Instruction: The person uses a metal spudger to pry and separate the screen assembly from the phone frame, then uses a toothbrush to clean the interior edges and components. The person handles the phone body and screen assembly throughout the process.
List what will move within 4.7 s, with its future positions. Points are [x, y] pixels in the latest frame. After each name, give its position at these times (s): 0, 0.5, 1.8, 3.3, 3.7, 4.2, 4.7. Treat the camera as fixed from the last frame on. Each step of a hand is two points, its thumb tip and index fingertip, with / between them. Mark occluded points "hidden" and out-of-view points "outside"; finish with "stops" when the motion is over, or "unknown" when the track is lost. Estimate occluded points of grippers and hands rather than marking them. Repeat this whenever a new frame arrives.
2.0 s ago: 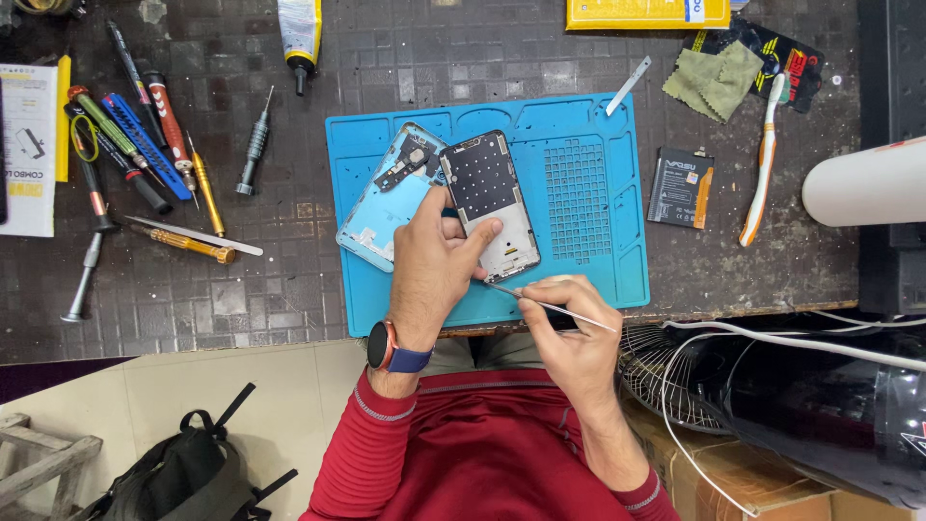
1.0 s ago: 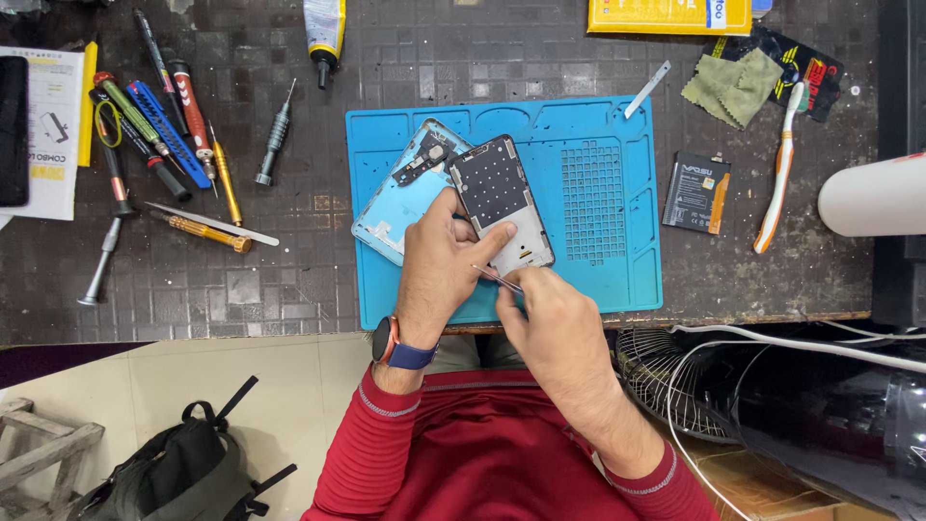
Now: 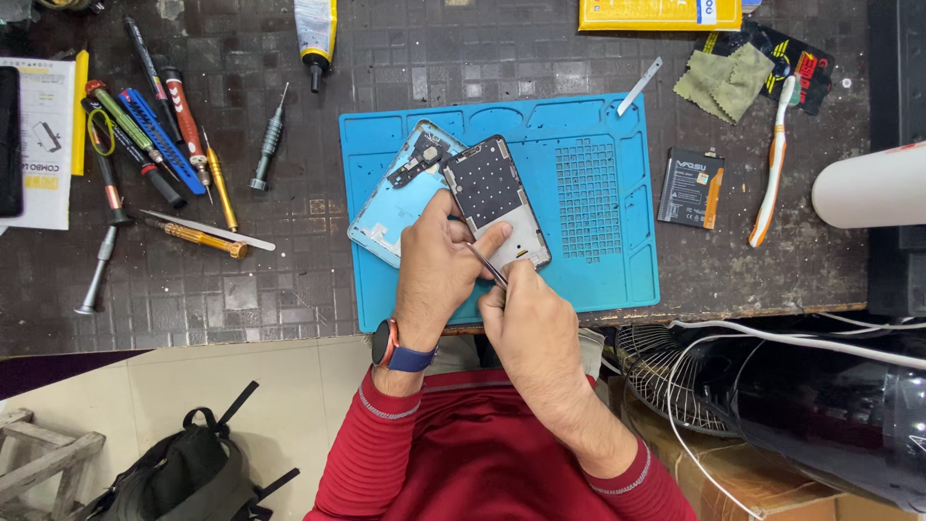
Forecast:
black and silver phone frame: [496, 208] [496, 210] [496, 210] [496, 210] [497, 209] [549, 222] [576, 238]
metal tweezers used as a spudger: [501, 281] [557, 279] [540, 271] [526, 271] [529, 280] [597, 253] [594, 294]
left hand: [507, 227]/[479, 219] [507, 226]/[478, 219] [506, 226]/[480, 219] [507, 225]/[479, 220] [509, 227]/[484, 214] [535, 243]/[529, 202] [514, 245]/[507, 231]
right hand: [497, 287]/[511, 284] [548, 284]/[551, 284] [520, 286]/[527, 269] [520, 277]/[531, 266] [516, 283]/[523, 269] [558, 253]/[561, 240] [555, 270]/[576, 254]

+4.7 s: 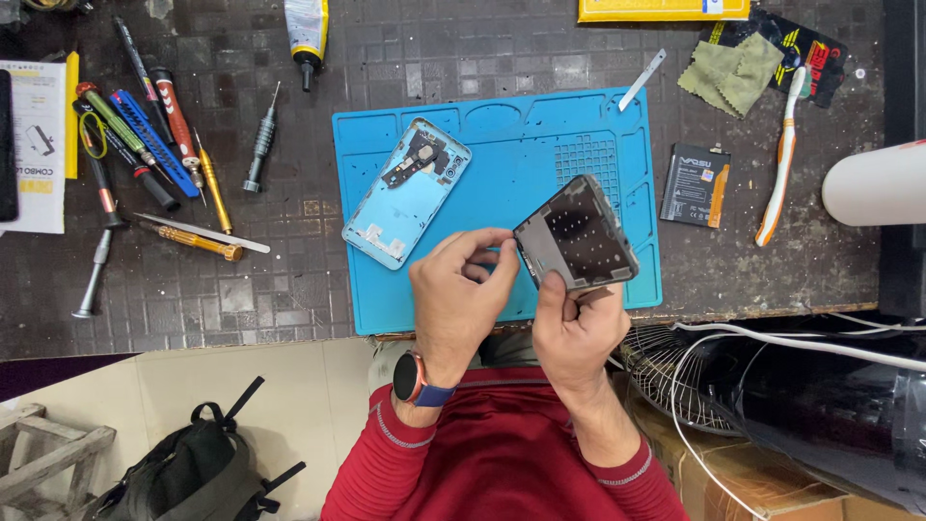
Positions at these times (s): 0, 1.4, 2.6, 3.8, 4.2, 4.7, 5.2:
black and silver phone frame: [574, 236] [545, 267] [590, 209] [581, 217] [576, 210] [577, 208] [543, 215]
metal tweezers used as a spudger: [593, 294] hidden [603, 259] [600, 265] [596, 257] [596, 254] [594, 249]
left hand: [510, 244]/[503, 229] [504, 241]/[498, 231] [508, 243]/[499, 237] [501, 240]/[492, 243] [496, 240]/[486, 245] [495, 237]/[488, 240] [454, 205]/[420, 181]
right hand: [552, 269]/[575, 252] [529, 286]/[549, 287] [578, 244]/[576, 233] [567, 256]/[571, 240] [565, 246]/[562, 236] [569, 242]/[563, 236] [554, 249]/[557, 242]

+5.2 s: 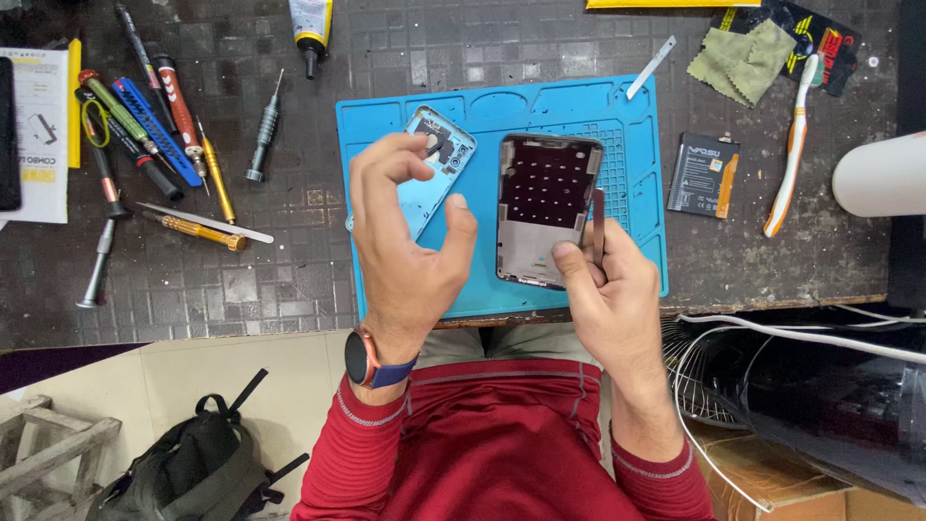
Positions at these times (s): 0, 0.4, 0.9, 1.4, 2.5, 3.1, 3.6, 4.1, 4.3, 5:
black and silver phone frame: [547, 211] [530, 236] [512, 225] [512, 226] [504, 227] [502, 225] stops
metal tweezers used as a spudger: [598, 246] [561, 234] [698, 200] [669, 240] [653, 246] [640, 239] [648, 242] stops
left hand: [458, 200]/[424, 175] [507, 251]/[483, 177] [484, 237]/[484, 202] [487, 242]/[490, 197] [479, 240]/[486, 195] [477, 239]/[486, 192] stops
right hand: [558, 245]/[561, 238] [569, 241]/[559, 221] [672, 198]/[659, 166] [650, 242]/[642, 218] [628, 234]/[633, 229] [618, 227]/[618, 225] [624, 228]/[628, 228] [625, 231]/[626, 233] stops

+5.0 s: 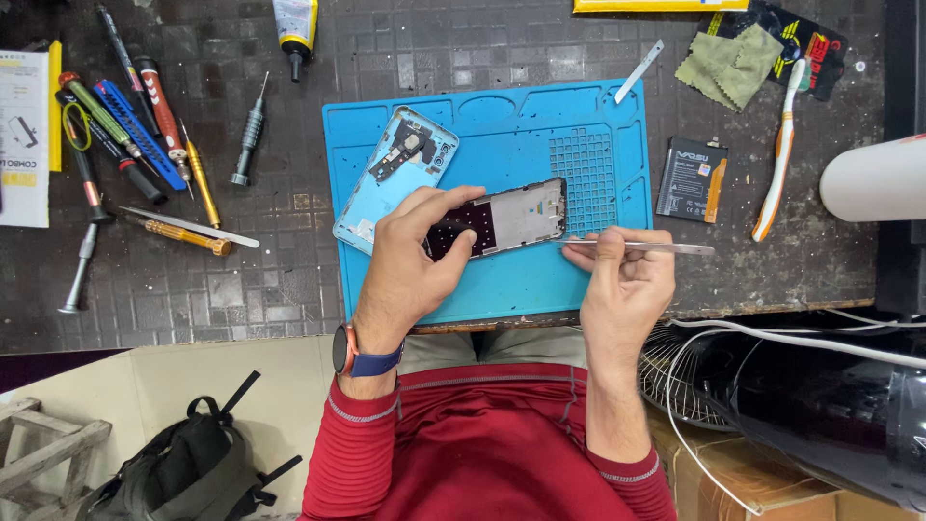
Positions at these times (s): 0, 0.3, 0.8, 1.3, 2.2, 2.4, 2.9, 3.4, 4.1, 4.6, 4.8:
metal tweezers used as a spudger: [634, 245] [634, 247] [613, 246] [618, 251] [619, 244] [614, 244] [609, 244] [606, 241] [600, 250] [608, 246] [608, 247]
right hand: [607, 230]/[607, 232] [606, 231]/[609, 234] [583, 236]/[585, 236] [592, 238]/[597, 239] [589, 232]/[591, 235] [586, 232]/[589, 236] [568, 234]/[570, 236] [568, 236]/[571, 236] [588, 247]/[602, 233] stops

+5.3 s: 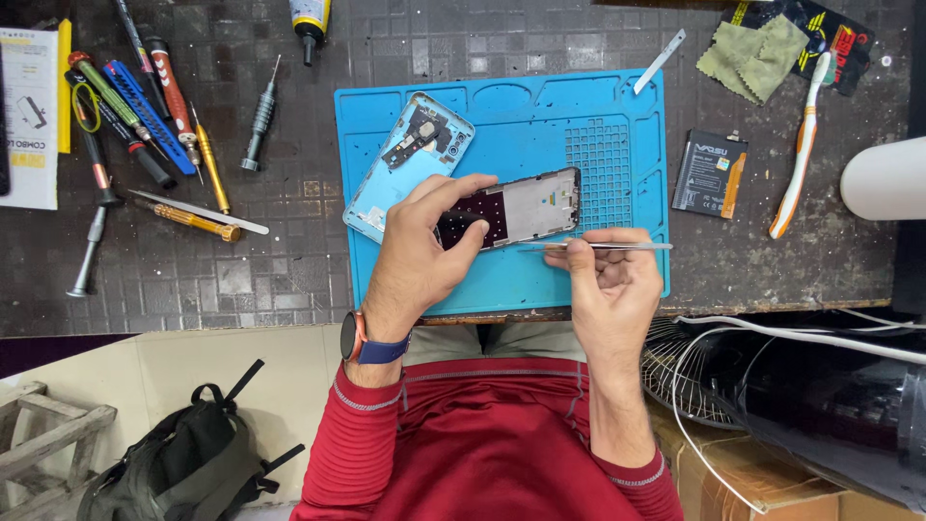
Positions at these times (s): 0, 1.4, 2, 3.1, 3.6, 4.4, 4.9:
black and silver phone frame: [506, 211] [504, 213] [504, 212] [504, 213] [506, 212] [520, 197] [473, 189]
metal tweezers used as a spudger: [595, 245] [590, 254] [560, 262] [526, 274] [521, 270] [621, 271] [622, 247]
left hand: [483, 227]/[488, 179] [478, 230]/[485, 182] [483, 228]/[488, 180] [483, 228]/[488, 176] [485, 228]/[488, 176] [513, 228]/[491, 180] [501, 208]/[475, 164]
right hand: [575, 240]/[587, 235] [560, 249]/[564, 244] [545, 256]/[552, 251] [506, 267]/[513, 263] [496, 270]/[502, 263] [612, 265]/[616, 258] [595, 237]/[606, 231]

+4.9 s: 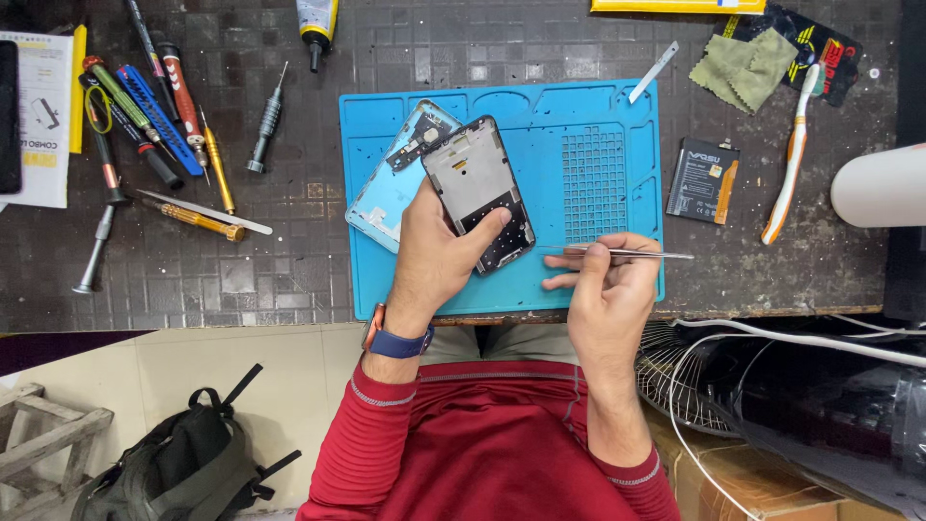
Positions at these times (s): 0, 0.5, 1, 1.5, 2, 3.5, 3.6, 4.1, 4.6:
black and silver phone frame: [477, 195] [486, 188] [490, 185] [493, 184] [491, 183] [522, 192] stops
metal tweezers used as a spudger: [621, 253] [608, 260] [569, 305] [606, 254] [600, 262] [584, 258] stops
left hand: [504, 213]/[479, 171] [515, 209]/[489, 161] [517, 201]/[496, 159] [518, 198]/[495, 155] [517, 196]/[494, 155] [519, 216]/[516, 186] [519, 215]/[519, 187] [520, 214]/[514, 195] [522, 216]/[514, 195]
right hand: [595, 243]/[605, 238] [580, 251]/[595, 246] [550, 277]/[565, 274] [576, 250]/[583, 243] [566, 254]/[577, 245] [547, 260]/[549, 255] [547, 257]/[549, 253] [540, 253]/[542, 255] [542, 252]/[542, 251]

